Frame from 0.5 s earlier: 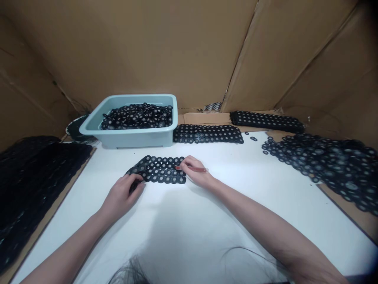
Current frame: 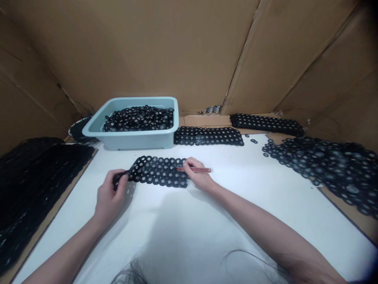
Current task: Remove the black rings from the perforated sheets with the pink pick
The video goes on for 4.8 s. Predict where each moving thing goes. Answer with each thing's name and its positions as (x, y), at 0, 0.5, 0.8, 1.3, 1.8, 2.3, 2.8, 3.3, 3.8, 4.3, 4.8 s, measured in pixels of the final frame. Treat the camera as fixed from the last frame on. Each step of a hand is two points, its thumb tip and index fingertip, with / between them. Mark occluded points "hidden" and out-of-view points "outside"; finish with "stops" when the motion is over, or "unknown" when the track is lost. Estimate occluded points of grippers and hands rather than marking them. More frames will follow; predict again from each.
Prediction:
black perforated ring sheet: (154, 171) (162, 177) (163, 178) (160, 179) (164, 178) (162, 176) stops
pink pick: (194, 170) (210, 152) (213, 152) (153, 167) (153, 171) (150, 188) (150, 182) (150, 183) (150, 186) (154, 181) (147, 184)
left hand: (126, 177)/(125, 173) (130, 173)/(130, 175) (131, 175)/(132, 173) (129, 174)/(132, 175) (131, 173)/(132, 176) (129, 175)/(131, 177) (129, 175)/(131, 177) (129, 175)/(131, 178) (129, 176)/(132, 178) (125, 176)/(125, 175) (126, 178)/(125, 184)
right hand: (185, 163)/(187, 171) (203, 150)/(202, 160) (206, 147)/(204, 155) (141, 167)/(143, 170) (143, 168)/(146, 169) (139, 180)/(141, 184) (137, 177)/(142, 183) (137, 177)/(142, 184) (137, 178)/(142, 184) (138, 174)/(140, 182) (130, 179)/(135, 186)

